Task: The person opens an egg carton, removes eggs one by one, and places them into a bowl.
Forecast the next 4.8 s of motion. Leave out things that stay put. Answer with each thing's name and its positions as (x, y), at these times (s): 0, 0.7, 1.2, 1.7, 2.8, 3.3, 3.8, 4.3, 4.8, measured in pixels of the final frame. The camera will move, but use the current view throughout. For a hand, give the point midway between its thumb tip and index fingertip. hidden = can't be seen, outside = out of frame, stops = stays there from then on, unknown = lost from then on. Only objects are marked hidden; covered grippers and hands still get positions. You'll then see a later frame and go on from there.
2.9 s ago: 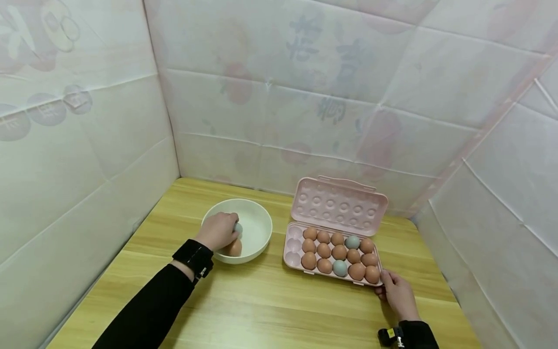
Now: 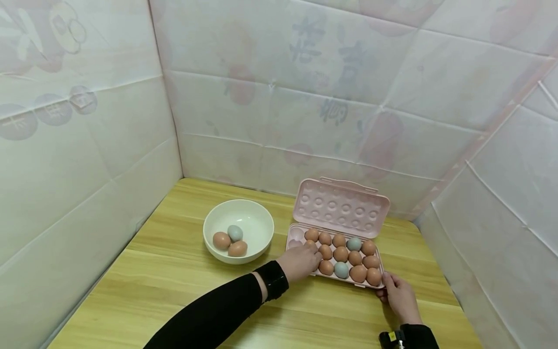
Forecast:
brown egg: (312, 264) (313, 263) (322, 242) (257, 203) (230, 222) (230, 223) (227, 225) stops
left hand: (310, 265) (311, 264) (324, 249) (259, 205) (224, 225) (217, 233) (242, 217) (303, 229) (320, 250)

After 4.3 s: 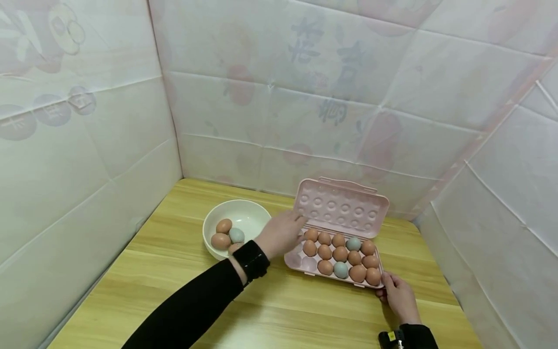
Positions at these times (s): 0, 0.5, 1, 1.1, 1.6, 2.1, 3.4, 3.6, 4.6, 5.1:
brown egg: (310, 248) (310, 248) (311, 248) (311, 248) (313, 243) (309, 219) (249, 230) (250, 232) (253, 235) (255, 231)
left hand: (303, 229) (319, 250) (312, 256) (311, 256) (313, 251) (307, 225) (246, 231) (246, 233) (249, 234) (264, 219)

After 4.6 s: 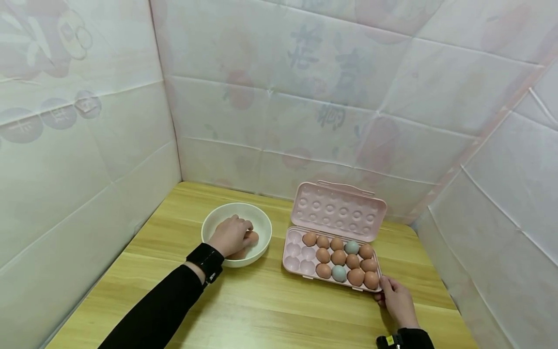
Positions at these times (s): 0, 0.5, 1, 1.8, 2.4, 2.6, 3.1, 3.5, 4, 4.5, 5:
brown egg: (310, 238) (310, 238) (310, 238) (311, 237) (312, 237) (312, 236) (305, 225) (264, 213) (247, 223) (245, 232) (244, 232)
left hand: (247, 237) (262, 221) (299, 228) (315, 246) (309, 243) (309, 243) (303, 230) (263, 215) (242, 227) (238, 233) (238, 233)

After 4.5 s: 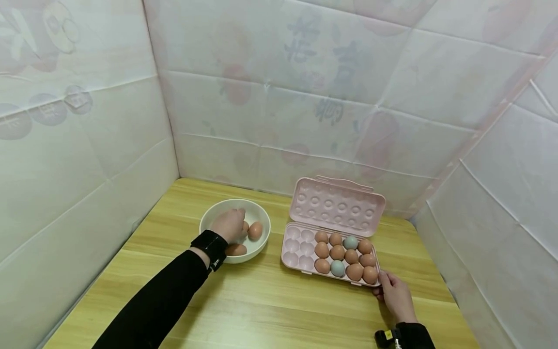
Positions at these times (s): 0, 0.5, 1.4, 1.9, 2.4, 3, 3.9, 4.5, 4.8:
left hand: (236, 229) (237, 229) (265, 263) (282, 278) (283, 282) (277, 285) (277, 286) (283, 280) (297, 269)
right hand: (379, 274) (378, 274) (378, 274) (379, 274) (376, 260) (325, 267) (317, 265) (325, 260) (321, 257)

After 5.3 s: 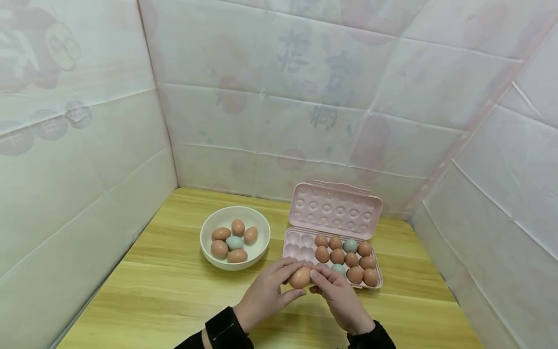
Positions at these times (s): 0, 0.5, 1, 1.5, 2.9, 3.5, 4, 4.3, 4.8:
brown egg: (300, 277) (269, 254) (249, 236) (254, 245) (251, 251) stops
left hand: (302, 281) (267, 259) (244, 240) (244, 248) (264, 257) (269, 290) stops
right hand: (303, 274) (306, 275) (318, 277) (320, 278) (330, 260) (316, 254) stops

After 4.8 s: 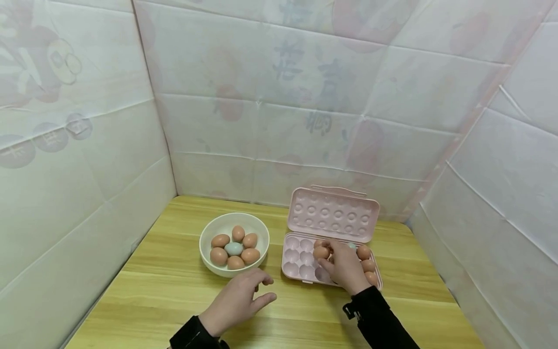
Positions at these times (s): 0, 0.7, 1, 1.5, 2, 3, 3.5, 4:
brown egg: (321, 253) (296, 271) (290, 279) (289, 282) (252, 245) (228, 229) (231, 232) (232, 234)
left hand: (270, 294) (285, 281) (289, 287) (289, 288) (250, 250) (223, 237) (234, 240) (232, 237)
right hand: (316, 256) (298, 271) (291, 280) (289, 282) (297, 282) (303, 284) stops

